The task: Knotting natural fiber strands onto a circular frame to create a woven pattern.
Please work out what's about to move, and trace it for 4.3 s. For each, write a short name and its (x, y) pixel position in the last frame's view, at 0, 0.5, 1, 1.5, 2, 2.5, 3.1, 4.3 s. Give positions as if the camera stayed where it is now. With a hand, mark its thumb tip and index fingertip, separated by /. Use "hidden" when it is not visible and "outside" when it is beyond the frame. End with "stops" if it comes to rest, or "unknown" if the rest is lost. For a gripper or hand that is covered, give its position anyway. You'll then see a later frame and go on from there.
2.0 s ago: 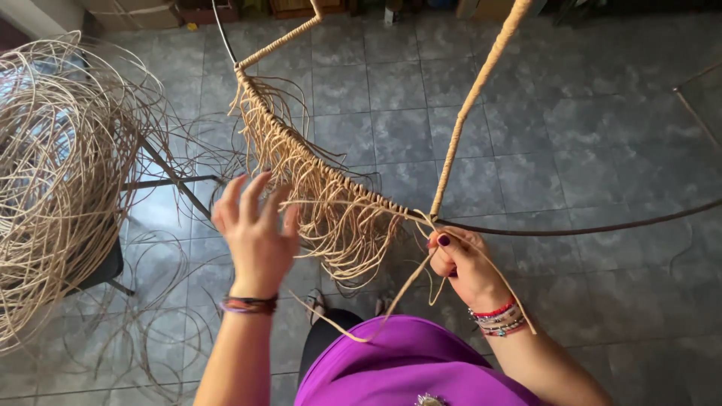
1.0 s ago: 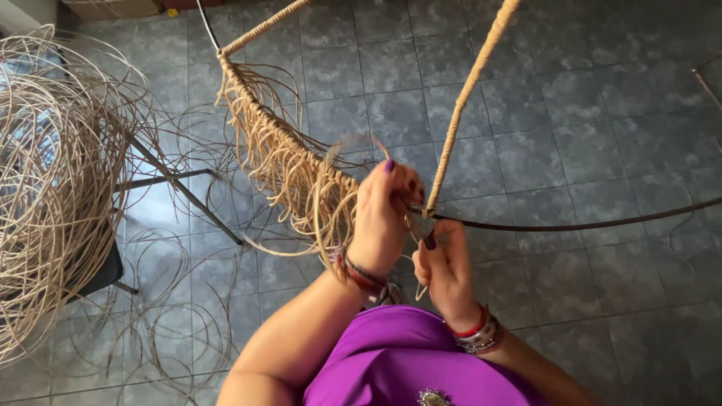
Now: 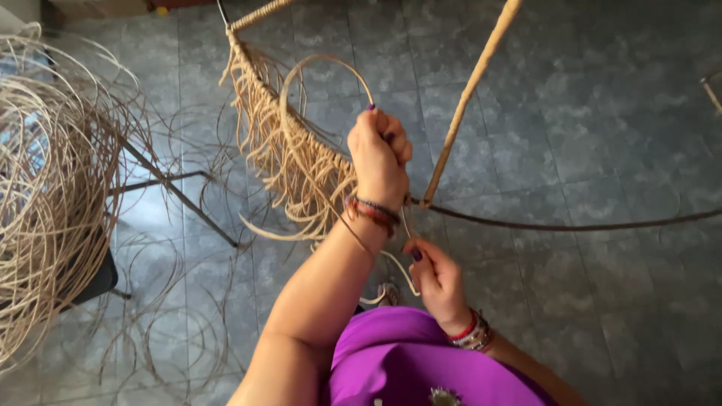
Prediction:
tan natural fiber strand: (405, 217) (389, 213) (375, 234) (380, 226) (401, 218) hidden hidden hidden
left hand: (376, 108)/(374, 137) (361, 242)/(377, 273) (323, 256)/(331, 283) (372, 264)/(381, 275) (364, 277)/(383, 236) (75, 359)/(73, 330) outside outside
right hand: (421, 256)/(405, 255) (399, 262)/(385, 251) (406, 226)/(406, 221) (392, 219)/(415, 217) (423, 227)/(425, 211) (127, 366)/(100, 353) (44, 245)/(18, 223) outside

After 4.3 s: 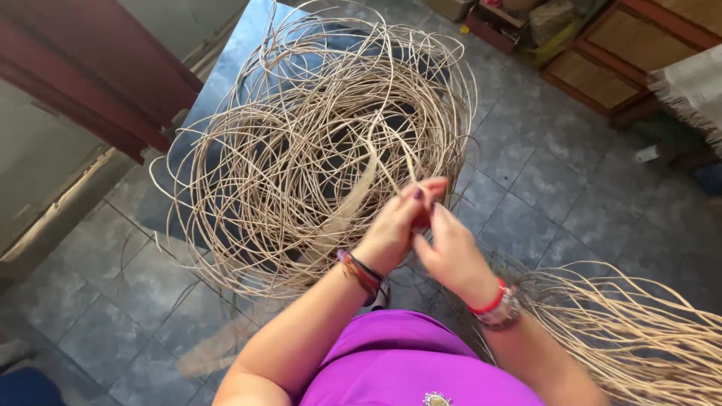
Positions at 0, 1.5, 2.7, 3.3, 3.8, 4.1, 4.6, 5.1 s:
tan natural fiber strand: (404, 158) (369, 196) (379, 214) (390, 184) (458, 290) outside outside outside
left hand: (425, 197)/(442, 196) (344, 119)/(348, 122) (373, 162)/(378, 176) (392, 206)/(403, 222) (440, 342)/(446, 353) (488, 367)/(522, 366) outside outside
right hand: (415, 234)/(420, 206) (411, 263)/(405, 265) (401, 271)/(388, 260) (399, 271)/(391, 262) (456, 299)/(436, 294) outside/(455, 401) outside outside

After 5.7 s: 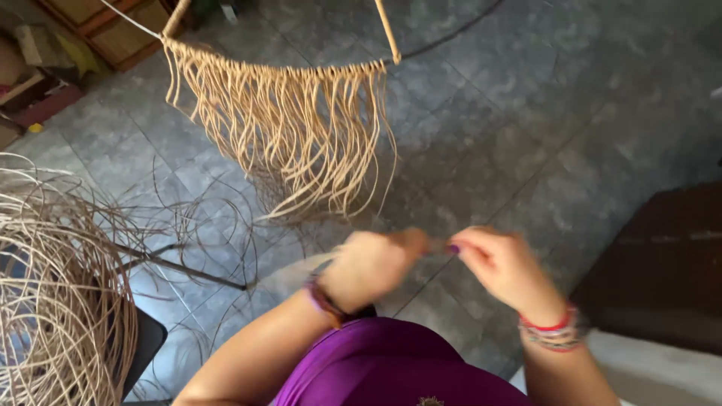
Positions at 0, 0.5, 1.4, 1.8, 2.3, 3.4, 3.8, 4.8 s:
tan natural fiber strand: (438, 245) (429, 146) (430, 131) (397, 119) (404, 125) (376, 59) (386, 81) (408, 89)
left hand: (420, 259)/(419, 246) (420, 174)/(414, 167) (442, 151)/(404, 104) (355, 168)/(351, 167) (385, 138)/(384, 141) (415, 106)/(392, 72) (418, 105)/(396, 93) (374, 73)/(371, 58)
right hand: (461, 249)/(451, 245) (427, 164)/(422, 170) (437, 126)/(434, 133) (446, 88)/(447, 98) (427, 112)/(407, 120) (385, 55)/(381, 58) (389, 64)/(391, 72) (426, 101)/(416, 98)

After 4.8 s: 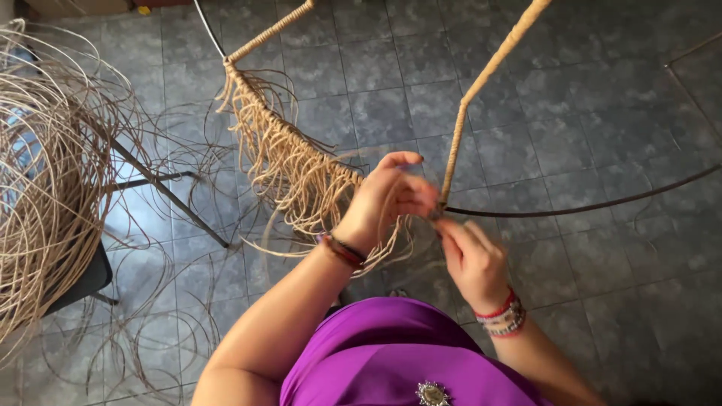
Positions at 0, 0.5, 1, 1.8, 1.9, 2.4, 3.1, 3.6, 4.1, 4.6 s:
tan natural fiber strand: (434, 212) (432, 208) (429, 207) (439, 201) (434, 202) (426, 204) (428, 203) (415, 206) (413, 205) (421, 193)
left hand: (408, 179)/(417, 159) (409, 226)/(421, 208) (354, 201)/(340, 215) (330, 177)/(307, 146) (422, 197)/(409, 172) (396, 201)/(405, 186) (353, 206)/(372, 179) (381, 121)/(382, 160) (369, 98)/(375, 132) (364, 187)/(389, 217)
right hand: (446, 232)/(437, 224) (444, 219)/(443, 209) (436, 221)/(433, 221) (444, 217)/(439, 213) (440, 217)/(435, 216) (436, 224)/(430, 218) (434, 223)/(419, 221) (426, 228)/(426, 223) (418, 244)/(415, 235) (428, 237)/(418, 227)

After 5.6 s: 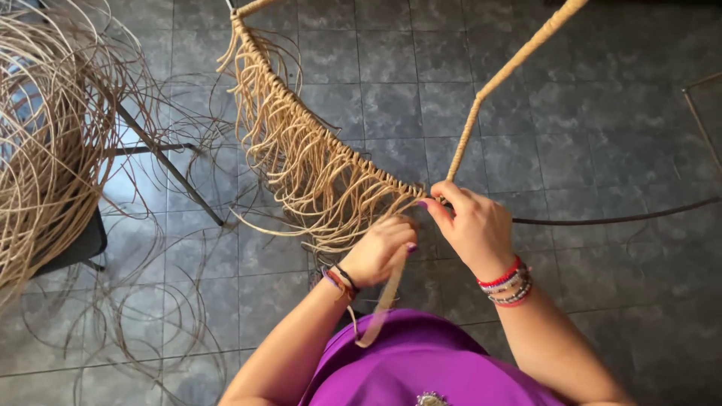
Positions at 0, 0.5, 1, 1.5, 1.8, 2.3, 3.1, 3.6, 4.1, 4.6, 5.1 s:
tan natural fiber strand: hidden hidden hidden hidden outside outside (5, 229) (38, 211) (34, 178) (97, 315) (112, 242)
left hand: (412, 242)/(412, 250) (303, 254)/(324, 226) (9, 256)/(6, 231) outside (15, 156)/(82, 151) outside outside (51, 273)/(37, 305) outside/(16, 237) (40, 234)/(76, 246) outside/(2, 196)
right hand: (426, 205)/(434, 198) (350, 236)/(341, 227) (73, 260)/(44, 240) (89, 168)/(61, 146) (23, 138)/(1, 136) (51, 143)/(36, 140) (66, 216)/(73, 233) (35, 244)/(46, 228) (114, 303)/(107, 289) (174, 303)/(166, 296) (218, 293)/(220, 294)

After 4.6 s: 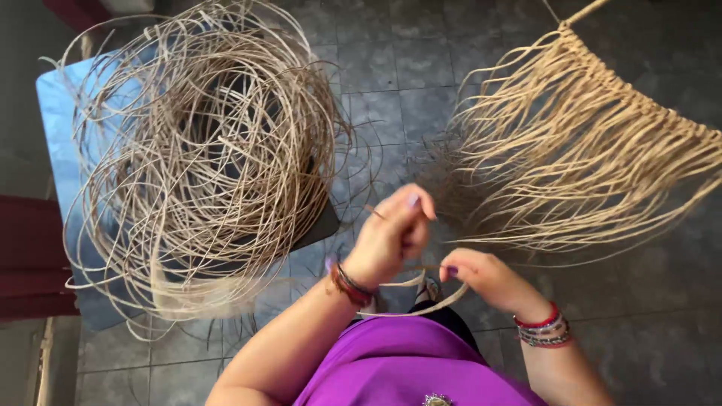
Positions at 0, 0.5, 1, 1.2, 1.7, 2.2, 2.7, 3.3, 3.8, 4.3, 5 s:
tan natural fiber strand: (417, 276) (411, 215) (456, 219) (499, 245) (611, 336) outside outside outside outside outside outside
left hand: (414, 198)/(434, 209) (359, 171)/(381, 168) (469, 226)/(495, 207) (504, 260)/(487, 287) (572, 282)/(595, 271) outside outside outside (657, 206)/(659, 200) (656, 234)/(655, 230) (655, 208)/(660, 203)
right hand: (454, 270)/(439, 266) (469, 265)/(465, 268) (470, 283)/(470, 297) (498, 282)/(503, 278) (640, 288)/(615, 296) outside outside/(711, 293) outside outside outside outside

